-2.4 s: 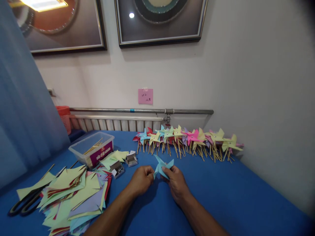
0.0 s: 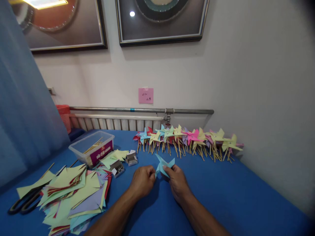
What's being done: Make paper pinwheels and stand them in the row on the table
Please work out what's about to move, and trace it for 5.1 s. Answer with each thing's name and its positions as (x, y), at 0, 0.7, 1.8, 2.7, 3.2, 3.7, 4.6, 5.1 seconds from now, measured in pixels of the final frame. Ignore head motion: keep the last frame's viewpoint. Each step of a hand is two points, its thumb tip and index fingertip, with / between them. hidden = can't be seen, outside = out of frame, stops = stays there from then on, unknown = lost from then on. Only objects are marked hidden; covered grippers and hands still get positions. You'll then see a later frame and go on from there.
light blue paper pinwheel on a stick: (163, 165) (164, 165) (165, 165) (164, 165) (164, 164) (167, 163) (169, 162) (171, 161)
right hand: (162, 164)/(163, 165) (163, 164)/(164, 165) (163, 164)/(165, 164) (163, 164)/(165, 164) (163, 164)/(166, 165) (165, 162)/(168, 164) (167, 161)/(169, 162) (169, 160)/(171, 162)

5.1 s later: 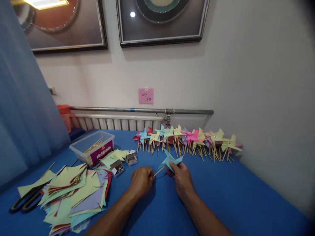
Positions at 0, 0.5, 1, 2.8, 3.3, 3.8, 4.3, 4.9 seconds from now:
light blue paper pinwheel on a stick: (170, 161) (163, 150) (163, 149) (218, 139) stops
left hand: (151, 177)/(153, 179) (155, 173)/(155, 175) (156, 173)/(156, 177) (155, 175)/(156, 180) (152, 173)/(152, 175) (143, 165)/(144, 166) (117, 153)/(118, 155) (86, 192)/(87, 196)
right hand: (168, 160)/(170, 162) (158, 167)/(159, 171) (158, 169)/(159, 173) unknown

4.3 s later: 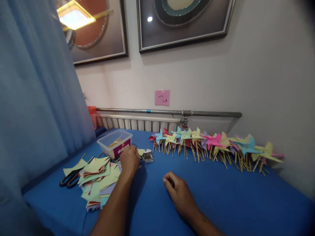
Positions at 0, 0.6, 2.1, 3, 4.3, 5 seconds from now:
pale yellow pinwheel paper: (111, 176) (113, 174) (176, 162) (176, 171) stops
left hand: (135, 151)/(136, 153) (110, 181)/(111, 184) (169, 155)/(164, 159) (168, 164)/(169, 167) (176, 169)/(170, 170) (174, 168)/(168, 170)
right hand: (164, 178)/(165, 185) (163, 179)/(164, 185) (189, 160)/(173, 159) (175, 166)/(172, 167) (172, 169)/(170, 168) (172, 169)/(170, 168)

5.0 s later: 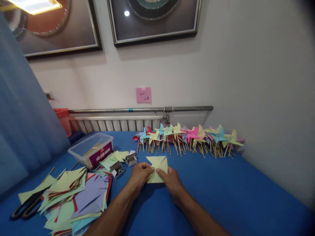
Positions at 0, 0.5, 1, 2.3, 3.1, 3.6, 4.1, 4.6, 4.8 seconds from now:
right hand: (155, 167)/(154, 166) (155, 167)/(154, 166) (156, 167)/(155, 166) (156, 166)/(158, 166) (156, 167)/(157, 165) (155, 166)/(157, 166) (157, 166)/(158, 166) (157, 165)/(159, 165) (160, 163)/(158, 157)

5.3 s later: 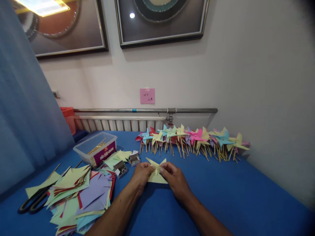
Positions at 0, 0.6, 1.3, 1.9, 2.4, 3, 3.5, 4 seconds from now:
left hand: (157, 167)/(153, 170) (161, 168)/(155, 172) (156, 164)/(151, 167) (159, 167)/(153, 169) (161, 169)/(155, 170) (162, 169)/(156, 172) (162, 173)/(158, 173) (160, 172)/(157, 173)
right hand: (160, 168)/(159, 170) (160, 169)/(161, 169) (156, 179)/(156, 158) (159, 169)/(161, 173) (158, 169)/(159, 165) (158, 169)/(157, 167) stops

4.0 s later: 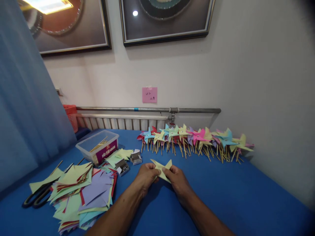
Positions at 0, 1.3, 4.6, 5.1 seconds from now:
left hand: (162, 171)/(159, 172) (159, 165)/(156, 170) (124, 163)/(125, 164) (124, 164)/(124, 166)

